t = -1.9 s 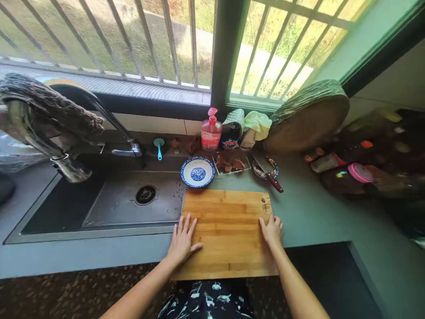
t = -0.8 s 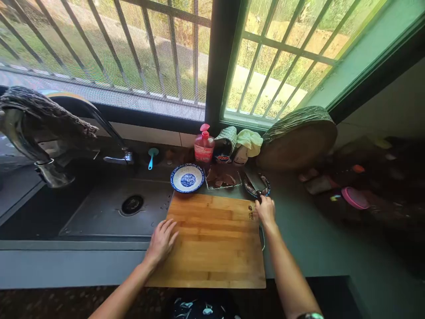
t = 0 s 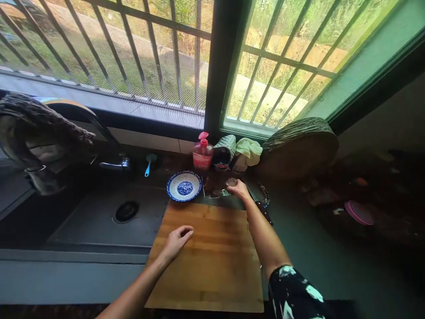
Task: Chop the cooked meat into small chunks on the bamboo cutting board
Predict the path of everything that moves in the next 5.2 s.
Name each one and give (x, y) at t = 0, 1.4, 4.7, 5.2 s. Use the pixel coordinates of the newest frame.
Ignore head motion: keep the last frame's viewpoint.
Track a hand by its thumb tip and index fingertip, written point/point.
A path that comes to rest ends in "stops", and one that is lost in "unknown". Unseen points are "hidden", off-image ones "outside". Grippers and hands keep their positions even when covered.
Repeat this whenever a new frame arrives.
dark steel cleaver: (259, 203) hidden (261, 232) (219, 245)
piece of cooked meat: (231, 183) (73, 214) hidden (187, 243)
left hand: (194, 232)/(193, 231) (64, 209)/(72, 206) unknown
right hand: (227, 189)/(231, 184) (85, 177)/(91, 170) (257, 229)/(260, 229) (224, 269)/(223, 274)

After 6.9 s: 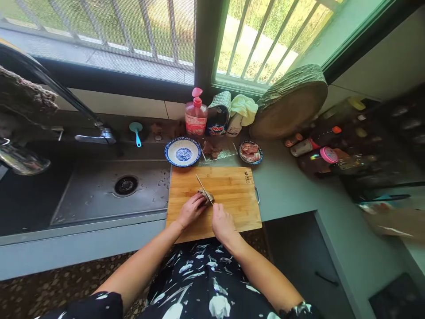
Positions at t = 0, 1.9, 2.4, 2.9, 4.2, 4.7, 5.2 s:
dark steel cleaver: (205, 191) (210, 198) (205, 190) (208, 193) (201, 198) (201, 194) (203, 191)
right hand: (218, 213)/(215, 211) (220, 216)/(218, 211) (215, 207)/(215, 200) (220, 211)/(218, 204) (214, 219)/(212, 217) (212, 210)/(210, 205) (212, 207)/(212, 202)

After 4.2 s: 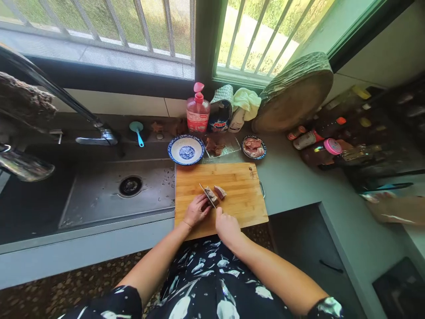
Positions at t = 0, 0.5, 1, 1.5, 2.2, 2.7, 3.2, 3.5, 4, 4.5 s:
dark steel cleaver: (208, 196) (207, 192) (209, 189) (224, 189) (237, 193) (247, 193) (233, 189) (230, 188) stops
piece of cooked meat: (209, 197) (210, 199) (211, 200) (210, 199) (211, 200) (232, 193) (227, 196) stops
left hand: (210, 207)/(211, 201) (210, 207)/(211, 201) (209, 208)/(210, 203) (210, 209)/(209, 195) (210, 202)/(212, 189) (228, 196)/(234, 195) (227, 200)/(229, 195) stops
right hand: (222, 216)/(221, 214) (220, 207)/(217, 202) (220, 204)/(219, 199) (232, 207)/(234, 205) (243, 209)/(245, 207) (253, 209)/(254, 206) (241, 206)/(241, 205) (241, 207)/(239, 205) unknown

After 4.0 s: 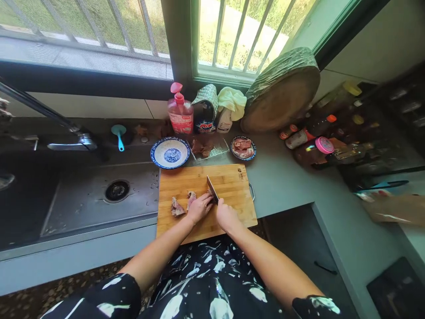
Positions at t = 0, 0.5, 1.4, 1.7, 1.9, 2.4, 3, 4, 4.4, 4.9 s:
dark steel cleaver: (214, 190) (214, 188) hidden hidden hidden (229, 192) (223, 191) (227, 190) (228, 190) (212, 198)
piece of cooked meat: (211, 198) (212, 200) (212, 200) (211, 199) (211, 198) (213, 198) (216, 198) (215, 196) (221, 194) (194, 203)
left hand: (212, 203)/(214, 198) (211, 204)/(213, 198) (210, 203)/(212, 200) (209, 203)/(211, 200) (209, 204)/(210, 200) (205, 194)/(217, 189) (211, 201)/(214, 191) (213, 201)/(214, 195) (219, 199)/(220, 192) (192, 209)/(190, 196)

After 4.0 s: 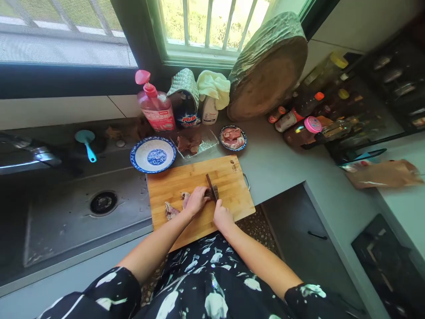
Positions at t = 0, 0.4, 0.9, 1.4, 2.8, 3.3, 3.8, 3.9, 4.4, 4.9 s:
dark steel cleaver: (221, 186) (222, 185) (206, 197) (203, 196) (196, 190) (200, 190) (204, 191) (205, 191) (217, 197) (205, 194)
piece of cooked meat: (210, 193) (216, 190) (189, 204) (197, 199) (195, 197) (195, 200) (197, 202) (199, 201) stops
left hand: (208, 198)/(208, 192) (214, 196)/(214, 188) (187, 212)/(182, 198) (196, 206)/(194, 194) (198, 204)/(198, 198) (197, 205)/(198, 199) (200, 207)/(199, 200) (198, 208)/(198, 199) (202, 203)/(199, 194) (199, 203)/(199, 195)

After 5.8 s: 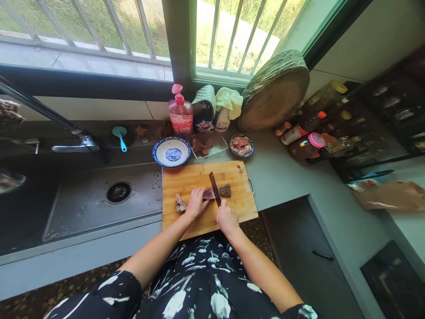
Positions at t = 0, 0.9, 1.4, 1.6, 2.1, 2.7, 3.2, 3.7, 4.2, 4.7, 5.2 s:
dark steel cleaver: (215, 189) (210, 188) (205, 191) (205, 189) (210, 188) (201, 196) (210, 194) (208, 194) (200, 188) (205, 192) (207, 202)
piece of cooked meat: (209, 194) (206, 196) (203, 196) (202, 196) (202, 195) (177, 201) (195, 198) (195, 199) stops
left hand: (207, 200)/(207, 189) (207, 199)/(207, 193) (201, 202)/(201, 196) (202, 200)/(202, 196) (204, 199)/(204, 194) (184, 207)/(176, 195) (196, 205)/(193, 191) (191, 206)/(193, 192) (197, 206)/(195, 193) (199, 206)/(202, 197) (199, 205)/(201, 197)
right hand: (221, 209)/(222, 205) (217, 207)/(218, 201) (215, 212)/(214, 207) (213, 210)/(213, 203) (217, 204)/(220, 198) (210, 212)/(211, 208) (215, 210)/(218, 205) (215, 211)/(218, 203) (209, 205)/(211, 201) (212, 209)/(214, 204) (215, 216)/(216, 212)

